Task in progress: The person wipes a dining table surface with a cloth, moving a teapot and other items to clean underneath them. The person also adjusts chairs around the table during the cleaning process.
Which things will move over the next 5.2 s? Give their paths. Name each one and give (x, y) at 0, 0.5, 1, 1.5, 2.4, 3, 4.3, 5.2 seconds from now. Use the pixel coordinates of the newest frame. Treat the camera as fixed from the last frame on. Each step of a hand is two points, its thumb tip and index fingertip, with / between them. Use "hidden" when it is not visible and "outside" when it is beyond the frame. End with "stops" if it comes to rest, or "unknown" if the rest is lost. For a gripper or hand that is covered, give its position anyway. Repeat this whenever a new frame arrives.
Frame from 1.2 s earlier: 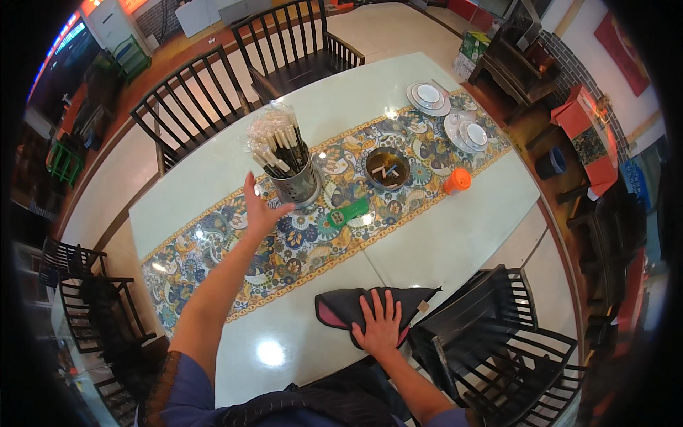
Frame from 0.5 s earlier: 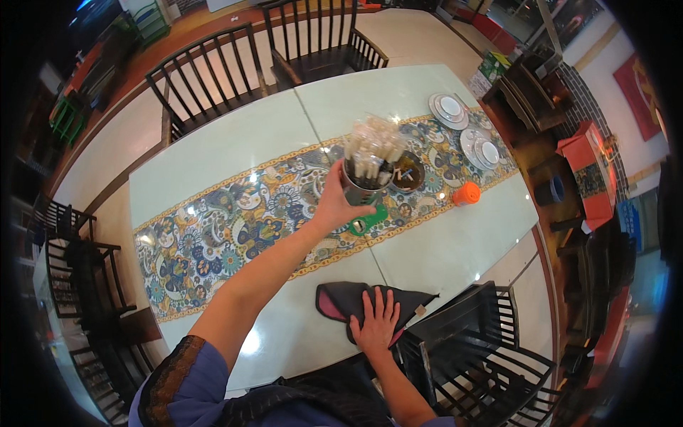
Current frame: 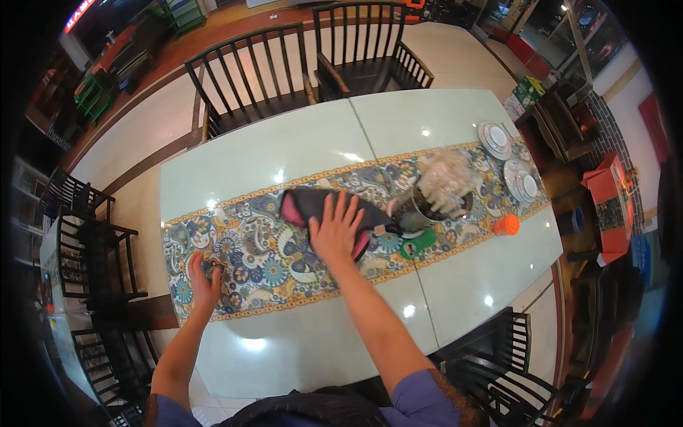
dark gray and pink cloth: (332, 217) (301, 171) (353, 144) (270, 155) (345, 131) (333, 146) (316, 192) (308, 317)
left hand: (219, 270)/(204, 253) (226, 295)/(209, 275) (231, 301)/(213, 279) (228, 301)/(209, 281) (235, 302)/(216, 280) (227, 298)/(211, 278) (225, 292)/(212, 273) (296, 339)/(304, 313)
right hand: (315, 219)/(334, 196) (279, 178)/(295, 157) (332, 147)/(351, 132) (262, 169)/(264, 150) (315, 129)/(339, 117) (319, 157)/(331, 139) (287, 197)/(311, 179) (286, 335)/(291, 309)

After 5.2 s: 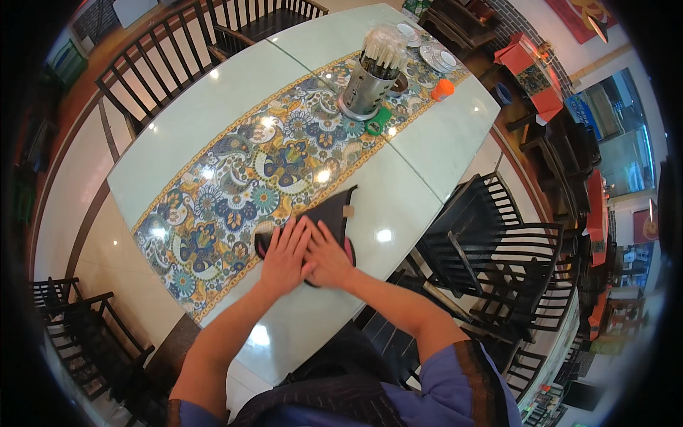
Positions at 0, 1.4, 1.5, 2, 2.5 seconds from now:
dark gray and pink cloth: (312, 233) (257, 266) (256, 259) (231, 168) (270, 333)
left hand: (312, 264)/(307, 229) (267, 302)/(251, 268) (265, 294)/(249, 260) (233, 190)/(223, 165) (282, 356)/(258, 332)
right hand: (301, 265)/(293, 234) (253, 304)/(240, 274) (250, 296)/(238, 266) (222, 197)/(213, 170) (270, 357)/(250, 337)

